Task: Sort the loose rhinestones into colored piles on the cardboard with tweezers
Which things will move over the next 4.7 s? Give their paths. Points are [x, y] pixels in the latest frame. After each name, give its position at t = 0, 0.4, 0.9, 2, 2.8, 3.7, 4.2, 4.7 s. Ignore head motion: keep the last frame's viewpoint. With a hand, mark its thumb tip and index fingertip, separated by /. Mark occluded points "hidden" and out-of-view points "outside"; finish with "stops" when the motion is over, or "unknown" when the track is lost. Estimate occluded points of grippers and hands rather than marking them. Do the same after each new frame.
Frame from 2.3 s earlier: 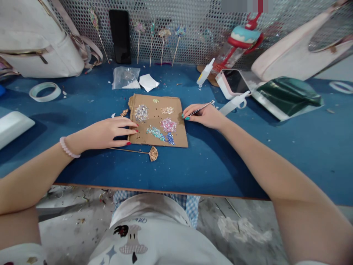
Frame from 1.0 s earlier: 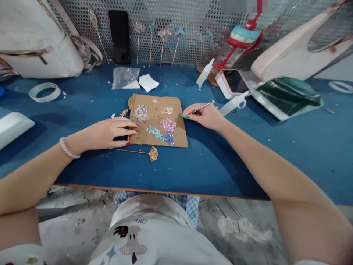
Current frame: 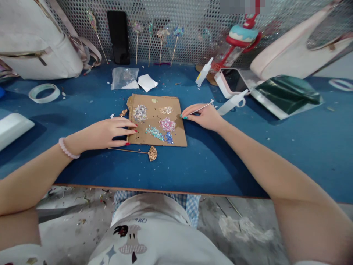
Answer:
metal tweezers: [197, 110] [197, 109] [197, 111] [199, 105] [196, 109] [192, 105] [191, 101] [197, 120]
right hand: [181, 118]/[182, 120] [182, 117]/[182, 118] [182, 118]/[182, 120] [184, 111]/[185, 110] [181, 116]/[180, 115] [181, 114]/[182, 111] [186, 110]/[184, 109] [182, 131]/[179, 125]

